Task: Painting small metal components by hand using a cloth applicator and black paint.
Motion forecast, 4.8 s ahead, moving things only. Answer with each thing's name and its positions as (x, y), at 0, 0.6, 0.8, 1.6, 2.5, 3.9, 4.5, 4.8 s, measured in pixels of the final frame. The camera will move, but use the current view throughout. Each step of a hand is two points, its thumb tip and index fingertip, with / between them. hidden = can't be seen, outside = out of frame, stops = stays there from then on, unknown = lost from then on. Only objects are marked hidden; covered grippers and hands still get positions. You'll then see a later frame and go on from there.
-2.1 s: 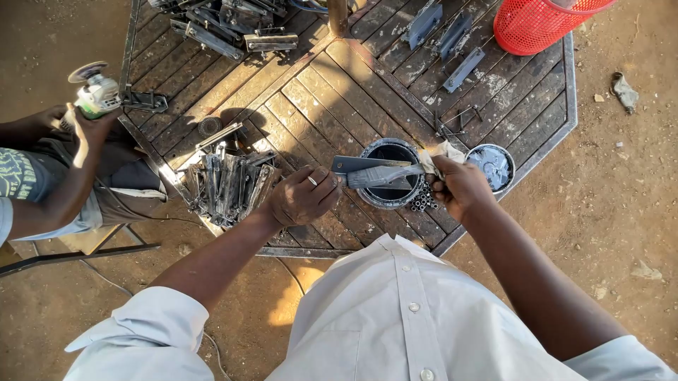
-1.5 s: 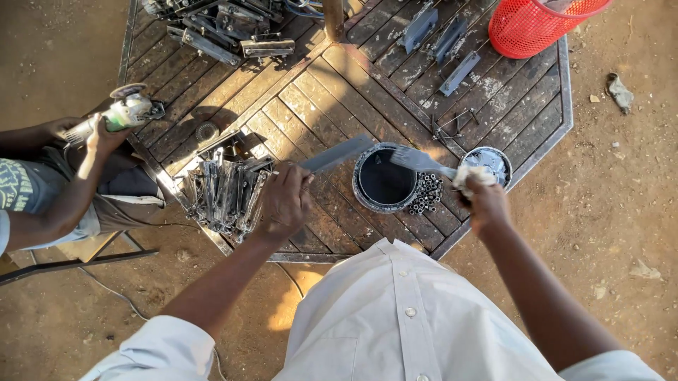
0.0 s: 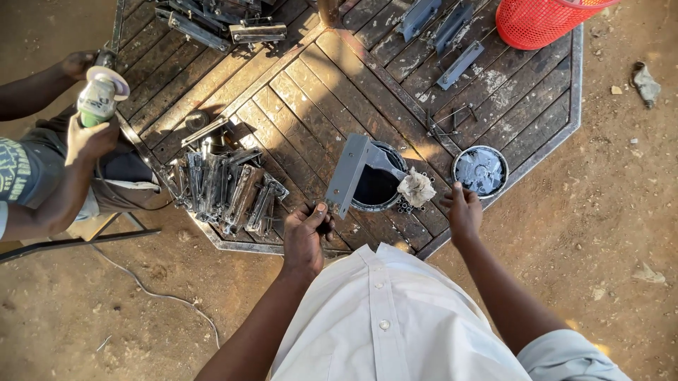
grey metal angle bracket: (347, 175) (385, 177) (386, 178) (401, 177) (353, 180) (361, 193) (362, 224) (364, 235)
U-shaped metal rod holder: (443, 127) (443, 127) (439, 122) (440, 126) (413, 185) (372, 211) (351, 214) (350, 230)
left hand: (323, 204)/(323, 211) (365, 212)/(367, 217) (369, 215)/(372, 218) (383, 217)/(385, 221) (323, 218)/(330, 221) (325, 221)/(327, 221) (342, 248)/(343, 242) (339, 260)/(345, 244)
right hand: (457, 184)/(454, 191) (440, 140)/(444, 132) (437, 137)/(443, 132) (436, 126)/(437, 124) (432, 191)/(426, 184) (379, 203)/(380, 202) (348, 196)/(356, 188) (331, 213)/(339, 207)

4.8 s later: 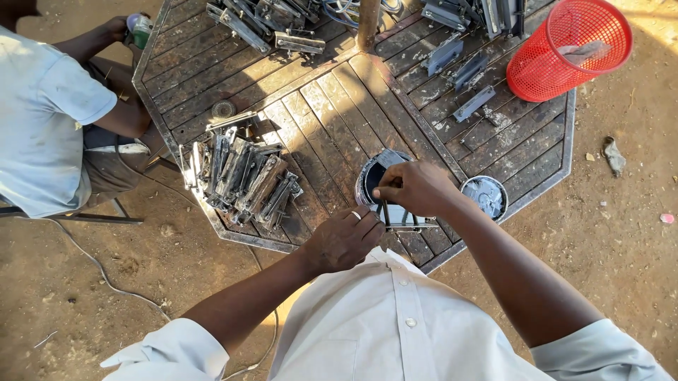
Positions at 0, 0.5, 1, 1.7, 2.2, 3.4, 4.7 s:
grey metal angle bracket: (403, 218) (377, 164) (376, 140) (342, 174) (342, 171) (351, 171) (351, 177)
grey paintbrush: (392, 160) (392, 160) (397, 164) (404, 170) (411, 148) (407, 164) (399, 193)
white cloth rag: (435, 197) (435, 197) (435, 197) (429, 192) (459, 176) (438, 182) (411, 189)
U-shaped metal rod holder: (392, 210) (389, 171) (378, 159) (328, 179) hidden hidden hidden
left hand: (372, 240)/(380, 226) (349, 189)/(363, 167) (363, 149)/(361, 165) (335, 182)/(328, 182) (340, 177)/(341, 178) (355, 181)/(352, 180) (350, 183)/(348, 182)
right hand: (378, 191)/(381, 189) (396, 173)/(398, 171) (374, 161)/(380, 163) (415, 188)/(434, 187) (449, 173)/(455, 173) (428, 179)/(440, 179) (406, 192)/(411, 187)

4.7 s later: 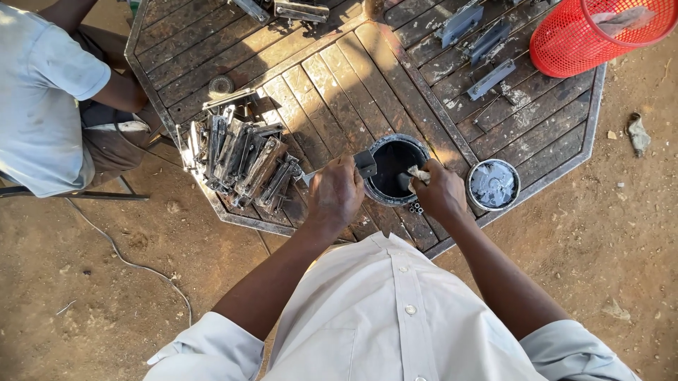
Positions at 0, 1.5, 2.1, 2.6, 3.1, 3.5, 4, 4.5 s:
grey metal angle bracket: (355, 166) (344, 165) (348, 162) (345, 161) (348, 154) (344, 161) (360, 170) (367, 137)
grey paintbrush: (406, 180) (402, 157) (395, 155) (391, 153) (453, 141) (444, 152) (447, 154) (440, 183)
white cloth rag: (418, 176) (455, 166) (435, 164) (433, 159) (506, 155) (502, 165) (528, 173) (532, 232)
U-shaped metal rod holder: hidden hidden hidden hidden (344, 154) (340, 155) (350, 170) (354, 154)
left hand: (353, 173)/(352, 171) (361, 177)/(357, 171) (357, 173)/(354, 167) (355, 175)/(353, 169) (340, 169)/(336, 176) (345, 156)/(339, 160) (349, 180)/(339, 175) (355, 173)/(349, 172)
right hand: (413, 180)/(419, 175) (437, 163)/(451, 166) (419, 163)/(432, 162) (416, 157)/(429, 155) (493, 149)/(506, 155) (484, 159)/(499, 167) (505, 167)/(526, 167) (499, 228)/(521, 220)

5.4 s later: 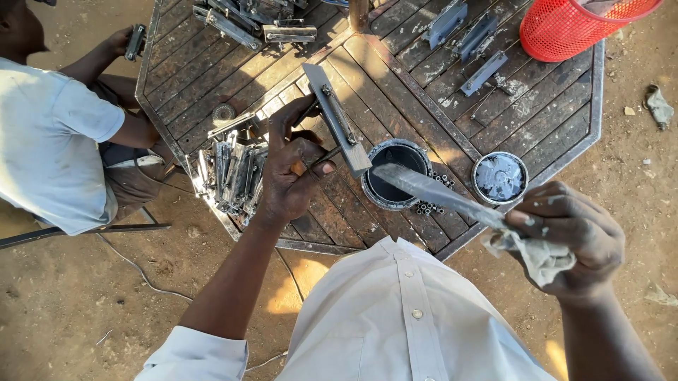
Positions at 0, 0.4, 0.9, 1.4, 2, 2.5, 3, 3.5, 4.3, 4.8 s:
grey metal angle bracket: (336, 119) (345, 122) (331, 111) (334, 111) (347, 118) (340, 151) (355, 160) (352, 160) (361, 162) (352, 154)
grey paintbrush: (434, 192) (409, 150) (445, 155) (427, 194) (428, 186) (422, 158) (403, 165) (429, 162) (407, 168) (422, 165)
white cloth rag: (532, 252) (496, 201) (535, 191) (516, 241) (519, 236) (494, 182) (451, 184) (485, 178) (474, 178) (481, 179)
left hand: (330, 161)/(326, 161) (337, 166)/(339, 166) (329, 156)/(324, 154) (330, 153)/(323, 152) (343, 154)/(336, 155) (343, 159)/(334, 158) (358, 169)/(349, 167) (355, 160)/(339, 153) (355, 155)/(336, 155) (347, 142)/(334, 149)
right hand: (494, 246)/(516, 222) (462, 199)/(498, 191) (508, 189)/(544, 184) (475, 236)/(512, 226) (481, 236)/(513, 224) (472, 175)/(491, 178) (439, 177)/(456, 180) (470, 172)/(484, 173) (465, 170)/(466, 172) (475, 181)/(475, 176)

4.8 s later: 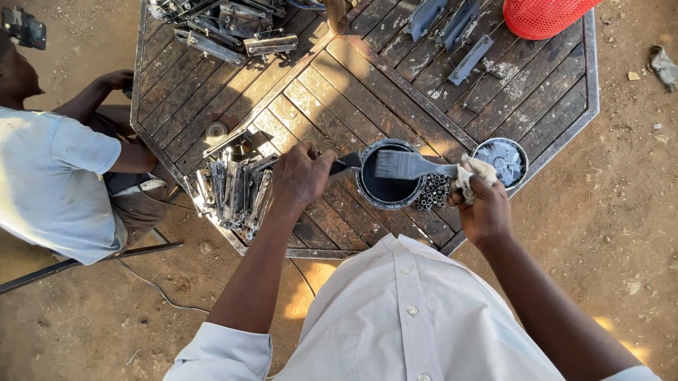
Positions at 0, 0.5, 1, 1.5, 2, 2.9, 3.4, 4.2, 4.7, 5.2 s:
grey metal angle bracket: (341, 165) (338, 162) (335, 174) (329, 165) (334, 170) (332, 160) (329, 147) (331, 144) (345, 122) (363, 175)
grey paintbrush: (413, 166) (412, 165) (383, 156) (363, 207) (404, 104) (375, 129) (362, 217) (394, 132) (416, 164) (434, 142)
white cloth rag: (475, 175) (471, 175) (415, 188) (422, 215) (459, 122) (431, 148) (413, 245) (451, 175) (484, 178) (512, 156)
left hand: (333, 154)/(323, 161) (329, 153)/(324, 161) (330, 151)/(329, 155) (312, 133)/(313, 138) (321, 135)/(323, 139) (318, 121)/(318, 123) (306, 111)/(306, 116) (316, 106)/(317, 112) (334, 125)/(335, 130) (368, 185)/(364, 157)
right hand: (469, 178)/(468, 172) (465, 174)/(467, 171) (404, 181)/(408, 174) (406, 216)/(411, 204) (444, 116)/(462, 112) (424, 147)/(434, 140) (410, 245)/(400, 228) (447, 164)/(461, 156) (465, 171)/(481, 172) (497, 145)/(508, 153)

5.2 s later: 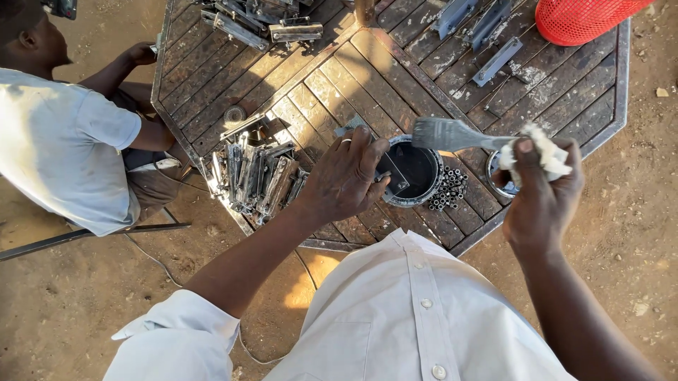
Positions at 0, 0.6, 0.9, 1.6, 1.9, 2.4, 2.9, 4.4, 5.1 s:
grey metal angle bracket: (381, 164) (375, 158) (367, 145) (364, 140) (363, 140) (372, 168) (375, 167) (344, 153) (316, 150)
grey paintbrush: (458, 135) (424, 147) (409, 152) (412, 147) (422, 146) (423, 143) (410, 147) (457, 142) (422, 144)
white cloth rag: (538, 155) (486, 164) (459, 170) (466, 165) (486, 163) (497, 144) (488, 126) (554, 155) (504, 147)
U-shaped metal rod holder: (379, 177) hidden hidden hidden hidden (373, 177) hidden (318, 157) (322, 149)
left hand: (385, 175)/(385, 146) (379, 159)/(373, 118) (373, 146)/(359, 107) (369, 143)/(352, 100) (370, 144)/(352, 103) (379, 178)/(377, 150) (386, 225)/(398, 197) (305, 155)/(299, 161) (263, 148)/(272, 120)
right hand: (524, 142)/(534, 152) (470, 154)/(485, 163) (445, 162)/(463, 169) (458, 156)/(476, 163) (465, 154)/(486, 160) (471, 140)/(491, 147) (462, 121)/(482, 122) (541, 147)/(551, 148) (497, 143)/(501, 140)

